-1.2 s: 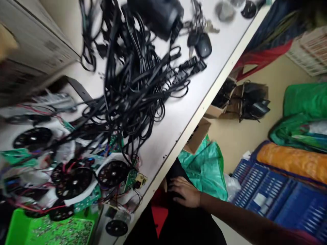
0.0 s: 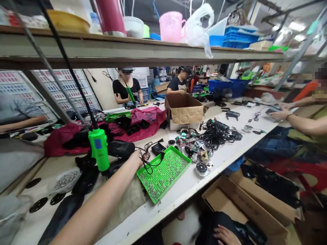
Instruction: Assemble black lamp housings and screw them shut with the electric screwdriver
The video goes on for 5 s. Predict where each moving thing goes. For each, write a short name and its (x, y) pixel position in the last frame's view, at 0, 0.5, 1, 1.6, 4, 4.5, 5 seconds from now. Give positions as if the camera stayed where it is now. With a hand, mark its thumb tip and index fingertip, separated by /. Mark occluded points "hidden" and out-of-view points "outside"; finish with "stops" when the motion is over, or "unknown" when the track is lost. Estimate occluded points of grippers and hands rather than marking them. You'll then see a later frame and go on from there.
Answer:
black lamp housing with plug cord: (115, 167) (114, 176) (114, 176) (114, 176) hidden hidden (111, 212)
green electric screwdriver: (100, 150) (100, 150) (100, 150) (100, 150) (135, 136) (117, 143) (112, 149)
left hand: (145, 142)/(146, 144) (141, 192)/(135, 174) unknown

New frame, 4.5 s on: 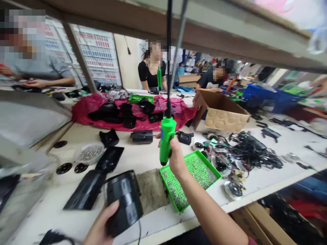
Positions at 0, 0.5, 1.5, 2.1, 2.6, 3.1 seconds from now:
black lamp housing with plug cord: hidden (129, 201) (137, 194) (137, 194) (134, 193) (133, 191)
green electric screwdriver: (167, 140) (167, 148) (203, 159) (171, 153) (204, 160) (209, 178)
right hand: (174, 139)/(159, 135) (156, 158)/(151, 148) (203, 172)/(158, 151) (168, 165)/(137, 155) (201, 187)/(159, 155) (207, 197)/(165, 170)

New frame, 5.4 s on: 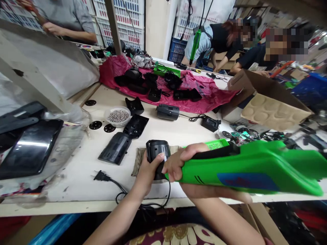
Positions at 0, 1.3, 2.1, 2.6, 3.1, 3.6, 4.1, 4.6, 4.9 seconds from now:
black lamp housing with plug cord: (158, 158) (156, 160) (157, 162) (157, 159) (156, 162) (151, 161) (151, 163) stops
black housing cover with bracket: hidden hidden hidden hidden hidden (164, 154) (172, 152) (172, 153) (170, 155)
green electric screwdriver: (243, 169) (232, 182) (254, 147) (200, 107) stops
left hand: (163, 153)/(158, 150) (161, 155)/(155, 149) (155, 153)/(155, 149) (142, 152)/(152, 149) (141, 151)/(153, 149) (140, 150)/(154, 147) (141, 152)/(154, 150) (142, 153)/(154, 151) (143, 155)/(153, 151)
right hand: (246, 190)/(187, 162) (278, 236)/(186, 169) (303, 172)/(224, 134) (162, 171)/(172, 140) (154, 170)/(166, 145) (164, 159)/(164, 146) (183, 151)/(175, 150) (183, 151)/(173, 151) (180, 153)/(171, 153)

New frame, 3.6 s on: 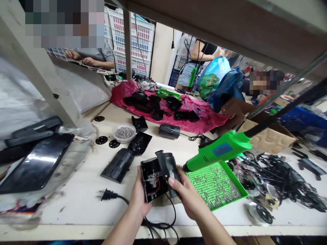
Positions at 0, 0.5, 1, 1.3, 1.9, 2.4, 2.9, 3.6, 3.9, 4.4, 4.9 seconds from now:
black lamp housing with plug cord: (153, 180) (153, 182) (153, 182) (151, 182) (150, 181) (150, 180) (150, 180) (144, 182) (144, 182) (149, 183) (152, 185)
black housing cover with bracket: (169, 171) (175, 170) (175, 171) (174, 173) (173, 175) (174, 177) (173, 179) (171, 170) (165, 166) (166, 162) (167, 160)
left hand: (143, 167)/(156, 165) (144, 169)/(156, 167) (145, 171)/(157, 169) (146, 173)/(156, 169) (144, 173)/(155, 167) (141, 171)/(155, 166) (142, 171)/(156, 167) (140, 175)/(148, 163) (139, 175)/(148, 163) (142, 175)/(150, 167) (144, 170)/(154, 172)
right hand: (169, 177)/(168, 164) (186, 169)/(177, 169) (186, 170)/(176, 169) (182, 172)/(174, 172) (182, 175)/(172, 173) (184, 175)/(173, 175) (183, 176)/(172, 176) (169, 180)/(173, 165) (163, 177)/(174, 157) (169, 172)/(170, 161) (164, 181)/(160, 180)

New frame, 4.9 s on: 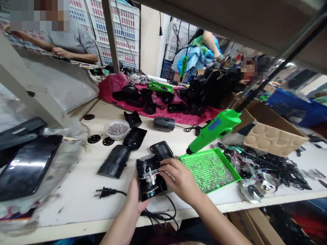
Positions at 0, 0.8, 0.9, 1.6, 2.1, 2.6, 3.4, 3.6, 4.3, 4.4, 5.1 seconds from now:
left hand: (141, 164)/(151, 164) (140, 161)/(156, 162) (141, 160)/(152, 159) (149, 191)/(143, 172) (147, 183)/(146, 177) (160, 191)/(145, 167) (157, 190)/(146, 165) (157, 190)/(146, 165) (155, 186)/(146, 165) stops
right hand: (161, 172)/(158, 171) (164, 172)/(161, 173) (164, 173)/(161, 174) (164, 177)/(164, 178) (164, 176)/(164, 179) (160, 178)/(166, 177) (162, 174)/(167, 177) (162, 175)/(166, 178) (161, 174)/(163, 177) stops

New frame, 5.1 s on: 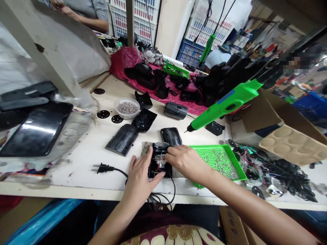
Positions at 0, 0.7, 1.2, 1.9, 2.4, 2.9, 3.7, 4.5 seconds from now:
left hand: (160, 169)/(153, 147) (161, 169)/(153, 147) (160, 169)/(152, 146) (160, 169)/(153, 147) (159, 169)/(153, 147) (158, 170)/(154, 149) (158, 182)/(165, 174) (162, 182)/(165, 179)
right hand: (168, 159)/(169, 162) (170, 159)/(171, 157) (177, 162)/(173, 159) (171, 159)/(169, 162) (175, 186)/(171, 174) (178, 184)/(172, 175) (179, 174)/(173, 169) (174, 173)/(172, 177)

